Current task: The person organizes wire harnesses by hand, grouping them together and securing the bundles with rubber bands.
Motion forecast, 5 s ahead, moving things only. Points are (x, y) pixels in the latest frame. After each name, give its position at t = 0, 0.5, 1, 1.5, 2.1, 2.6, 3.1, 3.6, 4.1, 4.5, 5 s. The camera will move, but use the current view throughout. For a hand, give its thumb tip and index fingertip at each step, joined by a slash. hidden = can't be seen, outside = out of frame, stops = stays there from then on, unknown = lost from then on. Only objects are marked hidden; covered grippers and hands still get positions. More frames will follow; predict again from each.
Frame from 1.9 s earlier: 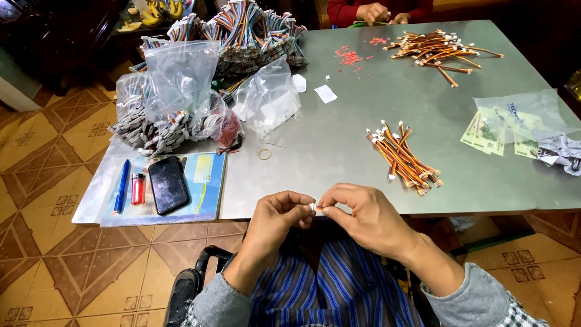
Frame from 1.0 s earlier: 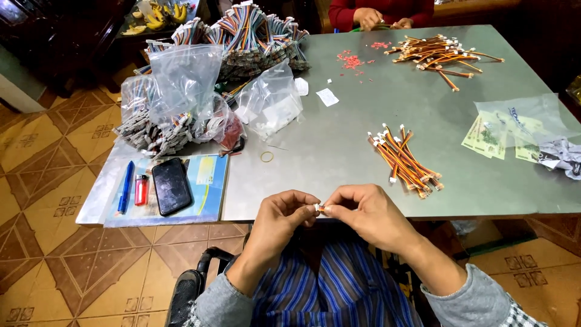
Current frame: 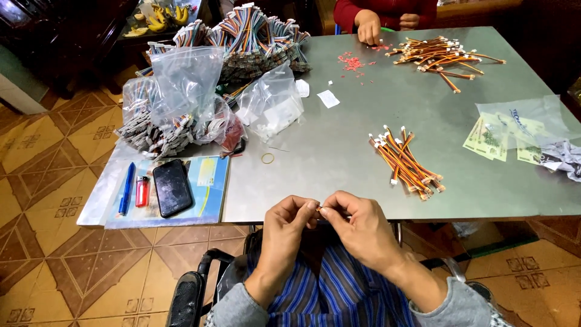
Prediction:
small bunch of orange wire harnesses: (405, 163) (405, 163) (405, 163) (405, 163) (397, 148) (407, 106) (427, 113) stops
small clear bag of white connectors: (271, 107) (271, 107) (271, 107) (271, 107) (271, 107) (271, 107) (271, 107) (278, 96) (287, 99) (281, 106) (274, 96)
left hand: (315, 203)/(318, 210) (314, 205)/(318, 217) (312, 204)/(317, 213) (316, 198)/(319, 208) (291, 179)/(290, 168) (295, 181)/(294, 179) (295, 182)/(293, 176) (274, 114)/(262, 72) (281, 113)/(275, 81) (301, 192)/(282, 162) (292, 185)/(273, 158)
right hand: (322, 210)/(322, 219) (324, 209)/(322, 220) (320, 213)/(325, 223) (324, 206)/(327, 214) (382, 157)/(409, 128) (415, 113)/(411, 106) (327, 155)/(332, 144) (334, 154)/(336, 143) (341, 149)/(341, 142) (345, 138)/(342, 139) (284, 121)/(288, 126)

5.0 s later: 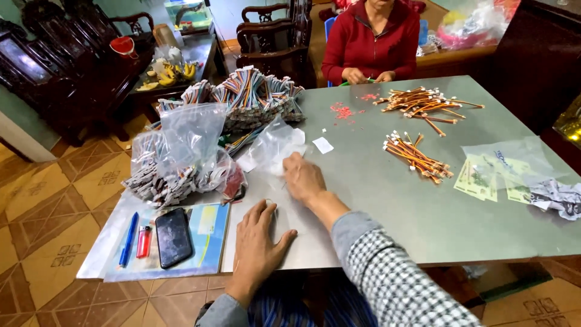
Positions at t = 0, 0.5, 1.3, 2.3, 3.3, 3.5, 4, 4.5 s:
small clear bag of white connectors: (276, 148) (298, 141) (310, 177) (308, 175) (341, 171) (327, 181) (333, 256) (348, 290)
left hand: (294, 232)/(275, 206) (295, 227)/(265, 197) (306, 234)/(282, 199) (311, 240)/(300, 199) (310, 243)/(277, 192) (331, 251)/(275, 185) (339, 250)/(318, 256) (353, 244)/(334, 254)
right hand: (285, 170)/(289, 174) (323, 132)/(322, 130) (335, 138)/(323, 123) (319, 182)/(321, 180) (359, 145)/(360, 145) (340, 195)/(335, 189) (326, 256)/(332, 205) (362, 253)/(353, 251)

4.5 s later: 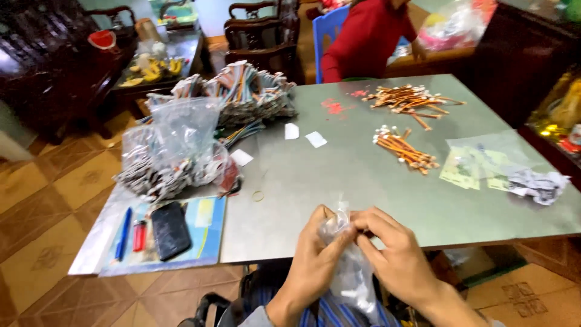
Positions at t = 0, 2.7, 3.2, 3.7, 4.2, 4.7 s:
small clear bag of white connectors: (350, 265) (161, 308) (166, 317) (275, 309) (322, 301) (322, 300)
left hand: (351, 226)/(333, 236) (171, 274)/(171, 270) (175, 299)/(174, 272) (273, 295)/(294, 266) (341, 306)/(316, 264) (312, 268)/(327, 264)

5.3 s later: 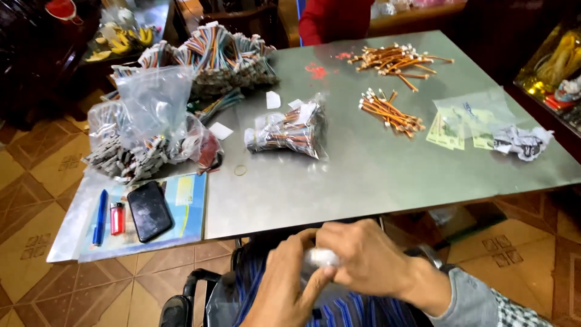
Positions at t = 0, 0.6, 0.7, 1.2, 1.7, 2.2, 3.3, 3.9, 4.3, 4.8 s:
small clear bag of white connectors: (322, 272) (310, 258) (320, 242) (510, 101) (486, 114) (497, 111) stops
clear bag of multicolored wire bundles: (289, 132) (289, 132) (289, 132) (289, 132) (289, 132) (289, 132) (314, 141) (323, 136) (333, 164) (317, 165)
left hand: (331, 269)/(320, 234) (283, 229)/(296, 230) (308, 231)/(304, 225) (265, 215)/(258, 195) (258, 213)/(252, 193) (263, 177)/(243, 160) (322, 185)/(281, 138) (312, 173)/(290, 137) (306, 201)/(307, 168) (295, 210)/(302, 182)
right hand: (324, 262)/(330, 255) (329, 218)/(332, 209) (319, 243)/(315, 212) (546, 89)/(550, 85) (524, 107)/(525, 138) (353, 168)/(359, 148) (325, 137)/(321, 129) (350, 130)/(351, 119) (379, 136)/(374, 118) (372, 154)/(361, 135)

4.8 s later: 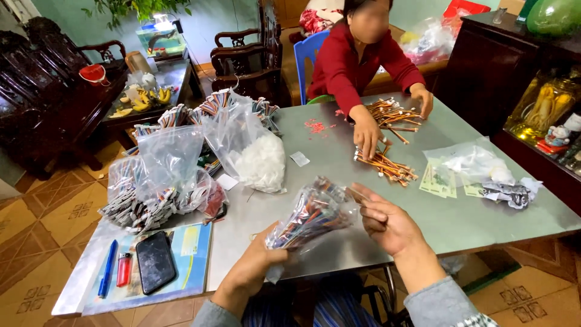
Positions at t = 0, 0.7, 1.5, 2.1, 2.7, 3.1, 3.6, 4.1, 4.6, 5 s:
clear bag of multicolored wire bundles: (309, 219) (292, 214) (298, 231) (206, 252) (235, 233) (264, 231) (312, 215) (324, 213) (318, 190) (315, 159)
paper-wrapped multicolored wire bundle: hidden hidden hidden hidden hidden hidden hidden (335, 237) (357, 279) (387, 254)
left hand: (293, 260)/(300, 232) (291, 241)/(287, 232) (274, 258)/(280, 258) (195, 298)/(217, 301) (227, 271)/(242, 268) (264, 261)/(251, 231) (296, 235)/(279, 218) (323, 224)/(321, 222) (310, 204)/(310, 196) (315, 164)/(313, 164)
right hand: (365, 203)/(354, 186) (363, 216)/(362, 207) (359, 204)/(356, 197) (259, 248)/(268, 233) (264, 239)/(267, 232) (298, 176)/(294, 172) (347, 229)/(347, 238) (322, 251)/(322, 234) (371, 314)/(369, 262) (395, 281)/(393, 242)

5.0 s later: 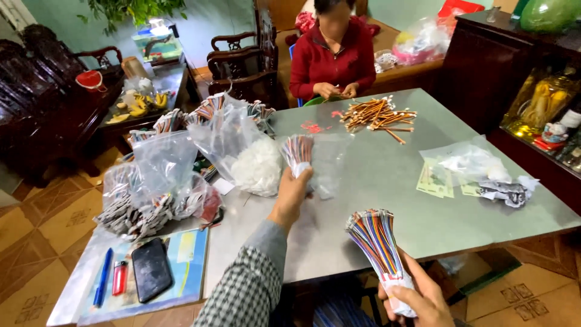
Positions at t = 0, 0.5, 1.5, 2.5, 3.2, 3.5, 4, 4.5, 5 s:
clear bag of multicolored wire bundles: (310, 163) (301, 160) stops
paper-wrapped multicolored wire bundle: (383, 259) (371, 265) (303, 292) (281, 318) (269, 317) outside (244, 323) (255, 300) (246, 290)
yellow rubber band: (396, 279) (387, 286) (297, 253) (286, 280) (319, 274) (324, 217) (264, 211) (260, 209) (260, 209)
left hand: (310, 170)/(307, 169) (311, 197)/(302, 161) (318, 297)/(300, 255) (293, 312)/(298, 288) (292, 322)/(284, 317) outside/(302, 324) (262, 308)/(264, 277) (273, 296)/(266, 251) (264, 299)/(243, 239)
right hand: (391, 287)/(389, 247) (381, 295)/(382, 253) (315, 256)/(307, 235) (303, 284)/(295, 261) (313, 271)/(322, 281) (319, 215)/(326, 228) (264, 210)/(271, 198) (249, 245)/(262, 257) (237, 273)/(234, 237)

